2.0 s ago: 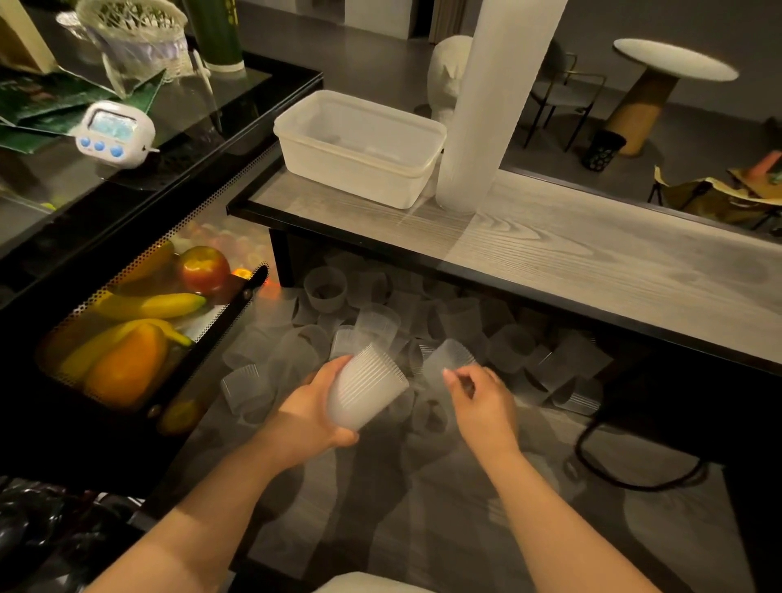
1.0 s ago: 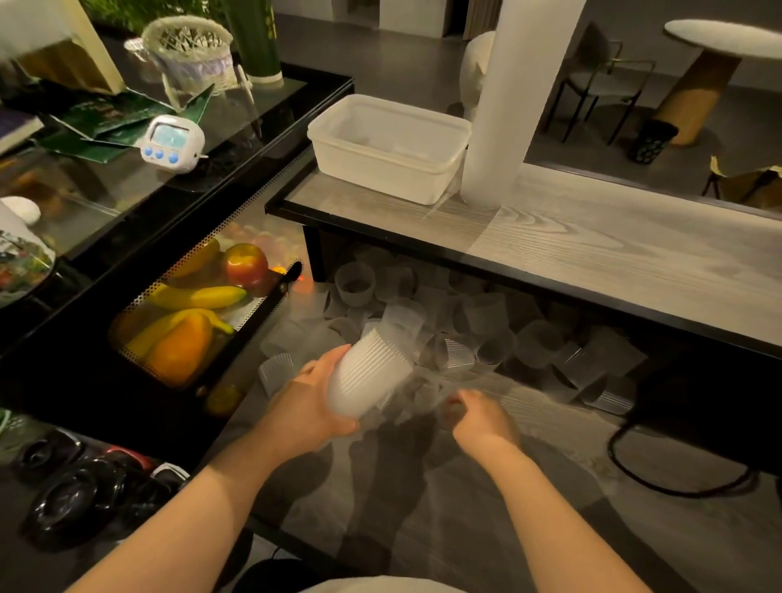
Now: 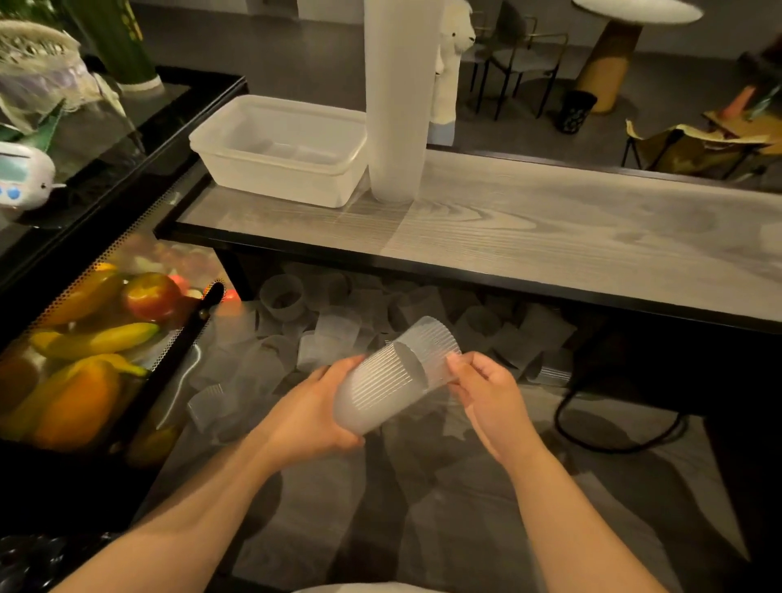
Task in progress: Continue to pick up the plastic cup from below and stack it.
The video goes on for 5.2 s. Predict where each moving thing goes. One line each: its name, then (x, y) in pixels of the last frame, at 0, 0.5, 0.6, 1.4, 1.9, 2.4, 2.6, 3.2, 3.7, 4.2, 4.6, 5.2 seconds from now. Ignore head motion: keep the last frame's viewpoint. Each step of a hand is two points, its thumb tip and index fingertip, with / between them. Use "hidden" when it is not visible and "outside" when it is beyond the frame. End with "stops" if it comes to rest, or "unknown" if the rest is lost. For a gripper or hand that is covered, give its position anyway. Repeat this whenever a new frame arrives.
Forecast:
stack of ribbed translucent plastic cups: (378, 389) (396, 372) (397, 372) (401, 376) (373, 384) (306, 397) (271, 391) (236, 400) (256, 392) (274, 384) (263, 397) (284, 401)
small translucent plastic cup: (477, 328) (477, 328) (477, 328) (479, 338) (424, 350) hidden hidden hidden hidden hidden hidden hidden
small translucent plastic cup: (337, 330) (337, 330) (337, 330) (337, 330) (337, 330) (337, 330) (332, 329) (316, 324) (287, 343) hidden hidden hidden
small translucent plastic cup: hidden hidden hidden hidden hidden hidden hidden (354, 397) (359, 399) (363, 400) (367, 401) (363, 344)
left hand: (363, 443)/(362, 353) (378, 421)/(379, 337) (378, 421)/(380, 337) (380, 422)/(385, 340) (357, 436)/(360, 349) (292, 456)/(287, 361) (262, 457)/(250, 362) (226, 463)/(212, 372) (250, 452)/(230, 363) (271, 444)/(241, 361) (264, 458)/(232, 372) (277, 460)/(254, 375)
right hand: (448, 354)/(439, 374) (437, 358)/(429, 364) (442, 354)/(434, 359) (466, 354)/(485, 322) (426, 342)/(416, 344) (332, 369)/(324, 369) (319, 335)/(318, 336) (318, 318)/(324, 313) (318, 340)/(297, 323) (368, 372)/(342, 371) (366, 427)/(357, 422) (380, 330)/(368, 321)

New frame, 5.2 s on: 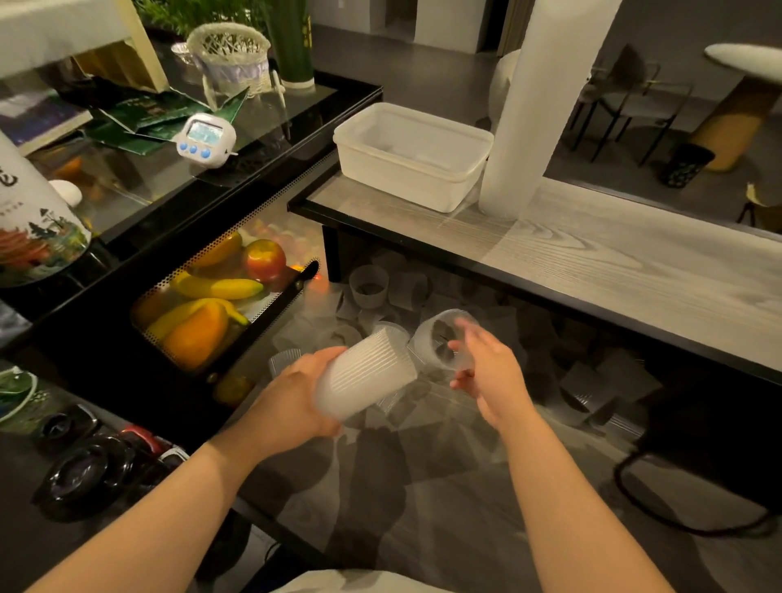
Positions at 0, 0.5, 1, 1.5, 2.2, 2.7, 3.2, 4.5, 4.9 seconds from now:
stack of ribbed translucent plastic cups: (364, 374) (356, 361) (315, 332) (318, 332) (311, 319) (307, 313) (310, 327) (325, 298) (325, 301)
small translucent plastic cup: (444, 341) (387, 341) hidden hidden hidden hidden hidden hidden hidden
small translucent plastic cup: (382, 392) (382, 392) (375, 382) (395, 397) (326, 295) hidden hidden hidden hidden
left hand: (348, 425)/(344, 344) (338, 418)/(340, 334) (301, 390)/(294, 308) (294, 386)/(303, 309) (293, 371)/(305, 297) (282, 364)/(287, 292) (281, 374)/(293, 304) (305, 352)/(304, 283) (303, 352)/(301, 288)
right hand: (464, 332)/(453, 322) (391, 340)/(377, 347) (377, 383)/(390, 367) (420, 392)/(410, 383) (354, 306)/(342, 289) (380, 377)/(399, 344) (390, 359)/(418, 340) (387, 333)/(401, 314) (385, 327)/(391, 336)

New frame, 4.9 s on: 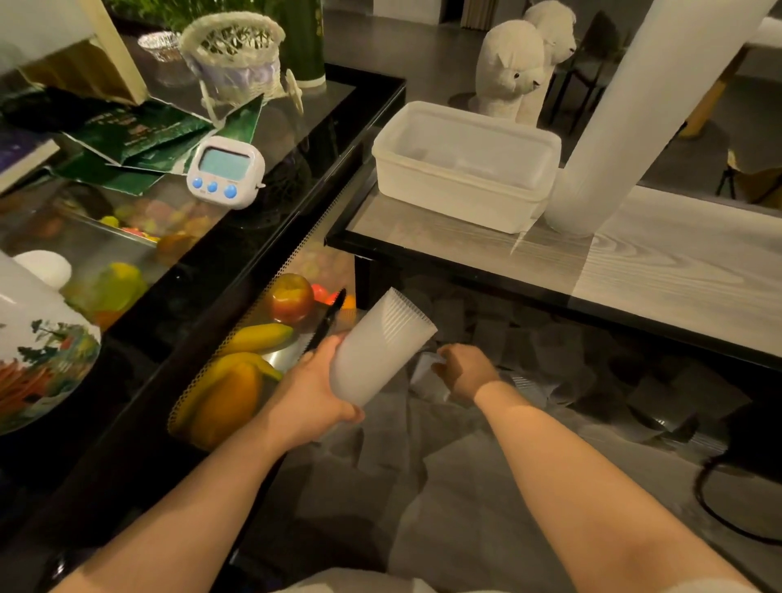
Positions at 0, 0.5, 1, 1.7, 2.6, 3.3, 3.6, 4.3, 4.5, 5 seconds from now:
stack of ribbed translucent plastic cups: (380, 348) (384, 357) (380, 369) (400, 387) (416, 410) (444, 443) (464, 458) (507, 471) (503, 466) (488, 457)
small translucent plastic cup: (430, 374) (436, 391) (448, 414) (502, 349) hidden hidden hidden hidden hidden hidden
small translucent plastic cup: hidden hidden hidden (489, 449) (481, 429) (552, 418) (562, 443) hidden hidden hidden
small translucent plastic cup: hidden hidden hidden hidden hidden hidden hidden (617, 398) (617, 398) (569, 426)
left hand: (365, 415)/(349, 335) (365, 422)/(353, 341) (361, 442)/(352, 351) (371, 456)/(370, 359) (390, 485)/(379, 381) (410, 506)/(416, 401) (425, 515)/(438, 410) (453, 524)/(469, 417) (457, 520)/(466, 415) (454, 521)/(454, 415)
right hand: (436, 360)/(440, 367) (443, 409)/(448, 403) (471, 438)/(459, 415) (530, 363)/(534, 348) (480, 445)/(491, 399) (562, 417)/(561, 385) (558, 431)/(539, 396) (570, 409)/(533, 385) (562, 398)/(526, 378) (584, 385)/(578, 385)

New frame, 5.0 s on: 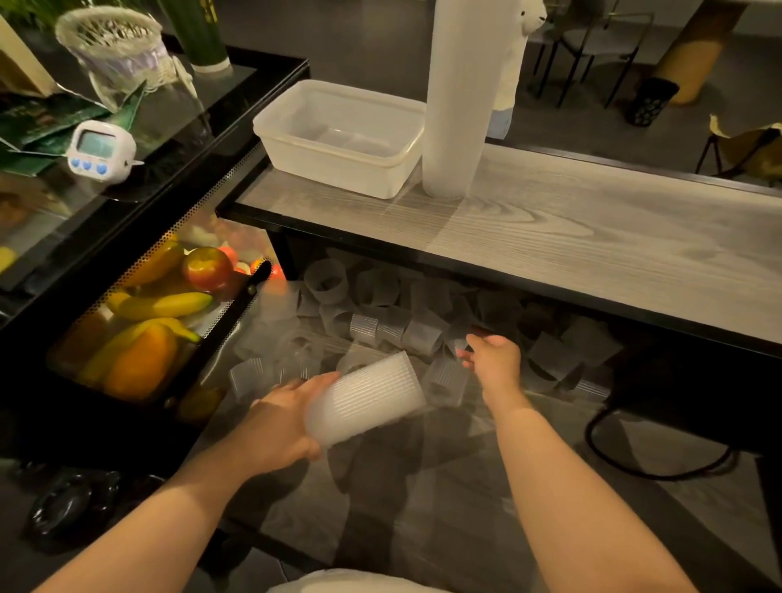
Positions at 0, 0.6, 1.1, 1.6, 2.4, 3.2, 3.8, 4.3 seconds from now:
stack of ribbed translucent plastic cups: (364, 399) (361, 396) (351, 386) (336, 374) (345, 375) (354, 377) (323, 389) (342, 396)
small translucent plastic cup: (448, 373) (435, 368) (389, 367) hidden hidden hidden hidden hidden
small translucent plastic cup: hidden hidden (457, 348) (456, 356) (479, 362) hidden hidden hidden
small translucent plastic cup: (423, 335) (423, 335) (423, 335) (423, 335) (423, 335) (423, 335) (417, 339) (434, 348)
left hand: (325, 451)/(336, 364) (322, 450)/(331, 361) (309, 439)/(320, 354) (295, 420)/(303, 342) (301, 416)/(318, 336) (317, 427)/(324, 344) (287, 455)/(286, 362) (304, 460)/(309, 371)
right hand: (471, 338)/(469, 340) (452, 358)/(450, 334) (410, 361)/(400, 335) (438, 369)/(469, 352) (483, 377)/(478, 361) (405, 350)/(400, 342) (428, 328)/(429, 335) (441, 342)/(430, 342)

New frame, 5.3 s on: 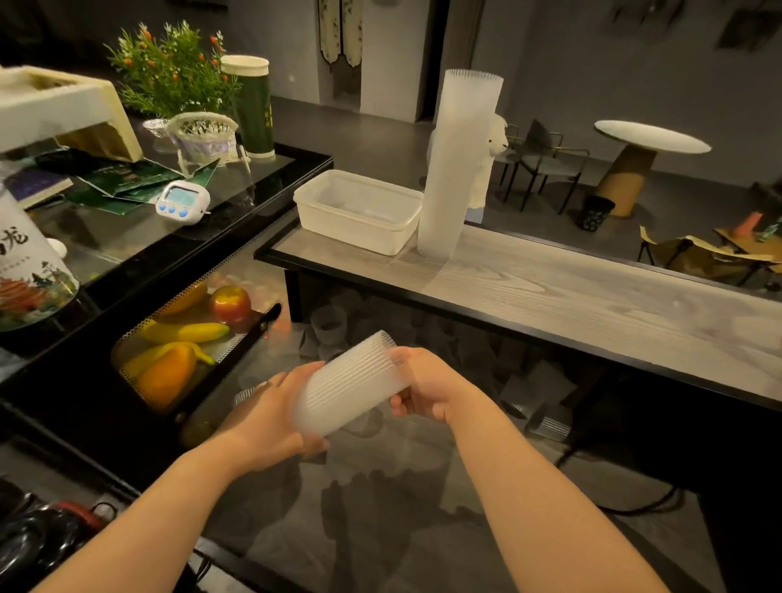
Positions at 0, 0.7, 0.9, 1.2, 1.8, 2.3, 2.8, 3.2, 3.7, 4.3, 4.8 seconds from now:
stack of ribbed translucent plastic cups: (348, 385) (264, 361) (254, 362) (251, 367) (250, 375) (219, 365) (219, 365) (221, 373) (234, 376) (243, 368) (242, 367)
small translucent plastic cup: (363, 419) (346, 408) (347, 412) (343, 407) (280, 305) (236, 308) hidden hidden hidden hidden hidden
small translucent plastic cup: hidden (294, 419) (294, 419) (294, 419) (294, 419) (294, 419) (291, 410) (304, 408) (339, 373) (313, 301) (290, 329)
left hand: (329, 447)/(324, 363) (271, 397)/(249, 330) (259, 399)/(241, 335) (252, 402)/(238, 339) (247, 414)/(238, 346) (236, 400)/(220, 339) (228, 402)/(209, 339) (223, 407)/(207, 345) (231, 413)/(224, 349) (236, 408)/(233, 339) (237, 408)/(235, 343)
right hand: (387, 364)/(368, 367) (340, 419)/(343, 415) (335, 445)/(342, 418) (347, 414)/(345, 409) (308, 294)/(301, 278) (272, 319)/(246, 296) (273, 418)/(294, 380) (304, 431)/(292, 401) (352, 369)/(348, 357) (321, 306)/(303, 290) (298, 321)/(289, 309)

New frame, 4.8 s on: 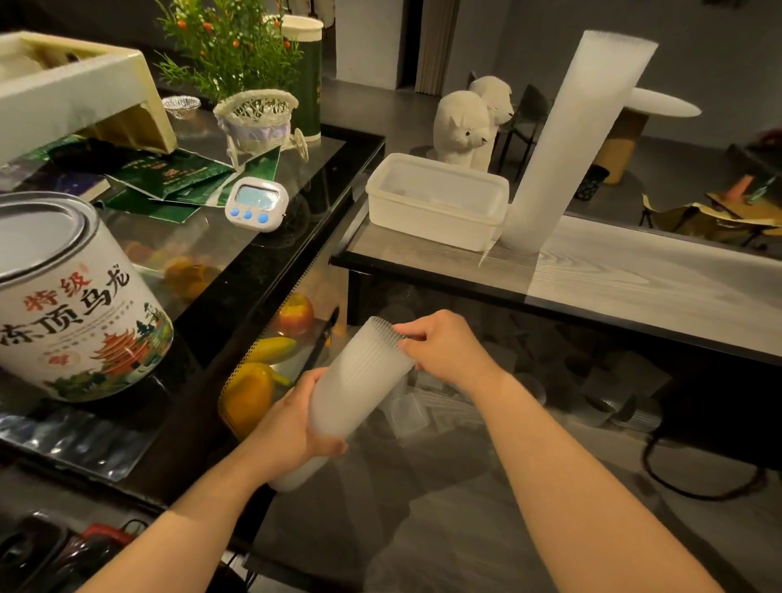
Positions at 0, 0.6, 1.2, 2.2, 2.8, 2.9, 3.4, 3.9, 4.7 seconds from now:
stack of ribbed translucent plastic cups: (348, 395) (334, 398) (337, 402) (349, 393) (339, 379) (338, 379) (338, 398) (349, 407) (336, 365)
small translucent plastic cup: (404, 413) (396, 410) (412, 425) (400, 318) hidden hidden hidden hidden hidden
small translucent plastic cup: (431, 369) (431, 369) (431, 369) (431, 369) (431, 369) (427, 372) (408, 384) (435, 329) hidden
left hand: (351, 443)/(331, 366) (346, 444)/(319, 371) (347, 450)/(327, 375) (354, 440)/(335, 362) (353, 423)/(318, 352) (354, 423)/(314, 352) (349, 442)/(314, 370) (358, 457)/(323, 379) (350, 410)/(301, 345)
right hand: (407, 337)/(391, 324) (401, 410)/(405, 387) (410, 428)/(412, 426) (423, 308)/(411, 303) (415, 303)/(403, 281) (417, 333)/(411, 318) (408, 386)/(394, 380) (465, 310)/(459, 303) (409, 308)/(396, 266)

